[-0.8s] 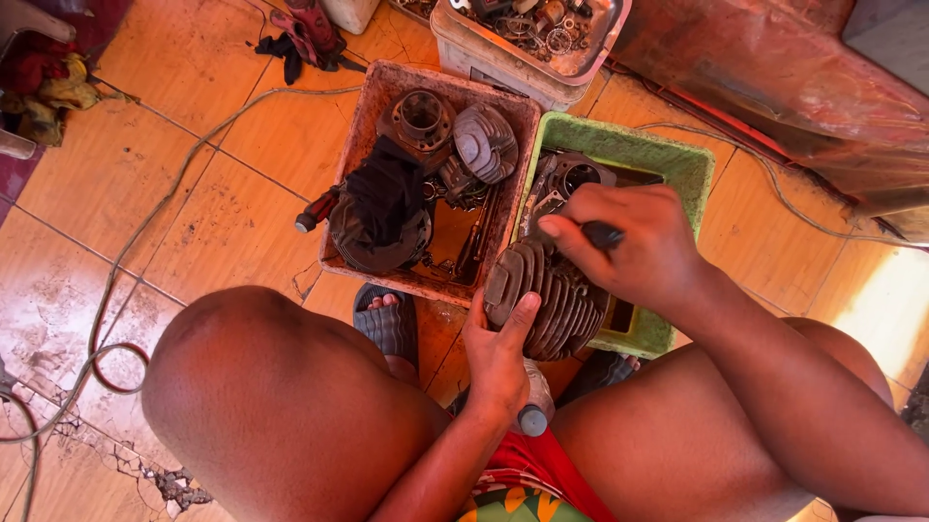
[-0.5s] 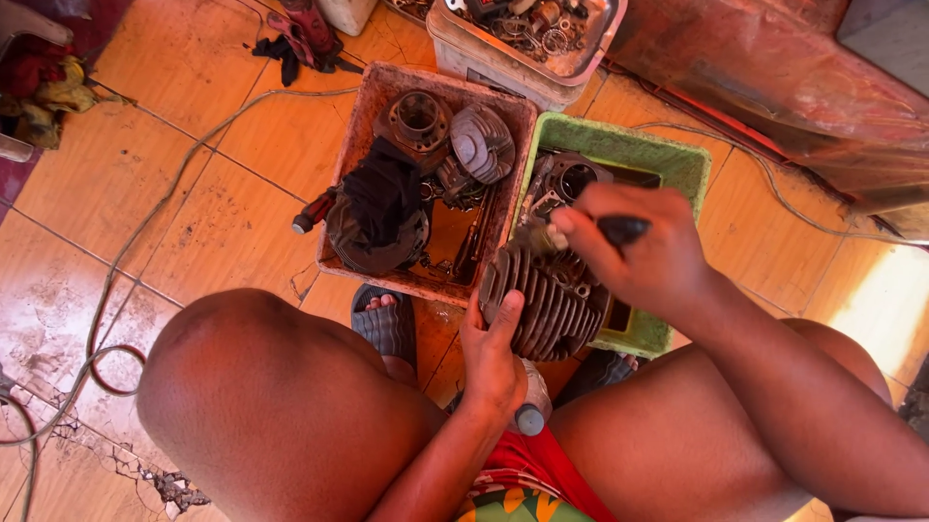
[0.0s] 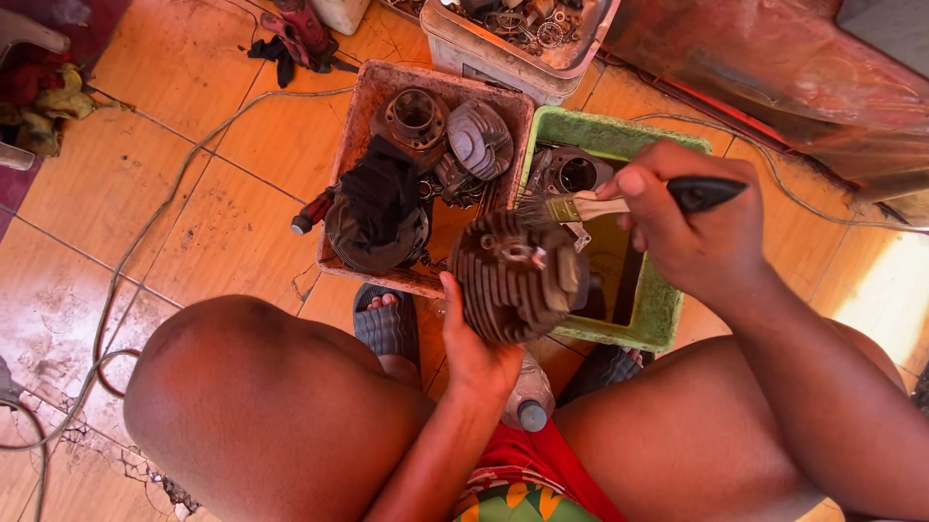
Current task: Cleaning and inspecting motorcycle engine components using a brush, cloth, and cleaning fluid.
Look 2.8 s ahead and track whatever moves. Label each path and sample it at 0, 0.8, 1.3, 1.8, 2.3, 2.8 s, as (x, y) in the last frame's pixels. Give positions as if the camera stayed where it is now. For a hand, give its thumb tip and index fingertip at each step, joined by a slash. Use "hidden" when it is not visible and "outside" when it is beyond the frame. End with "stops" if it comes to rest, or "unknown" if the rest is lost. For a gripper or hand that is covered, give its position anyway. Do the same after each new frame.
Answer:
dark finned cylinder head: (515, 276) (480, 258) (466, 251) (465, 253) (466, 254) (476, 249)
black-handled paintbrush: (627, 200) (599, 302) (574, 323) (557, 330) (538, 350) (523, 367)
left hand: (445, 278)/(489, 251) (420, 259)/(457, 243) (405, 255)/(443, 240) (405, 252)/(444, 241) (414, 271)/(442, 245) (428, 269)/(468, 270)
right hand: (628, 171)/(608, 203) (574, 307)/(575, 308) (558, 342)/(555, 322) (546, 345)/(547, 332) (517, 367)/(550, 356) (514, 409)/(517, 369)

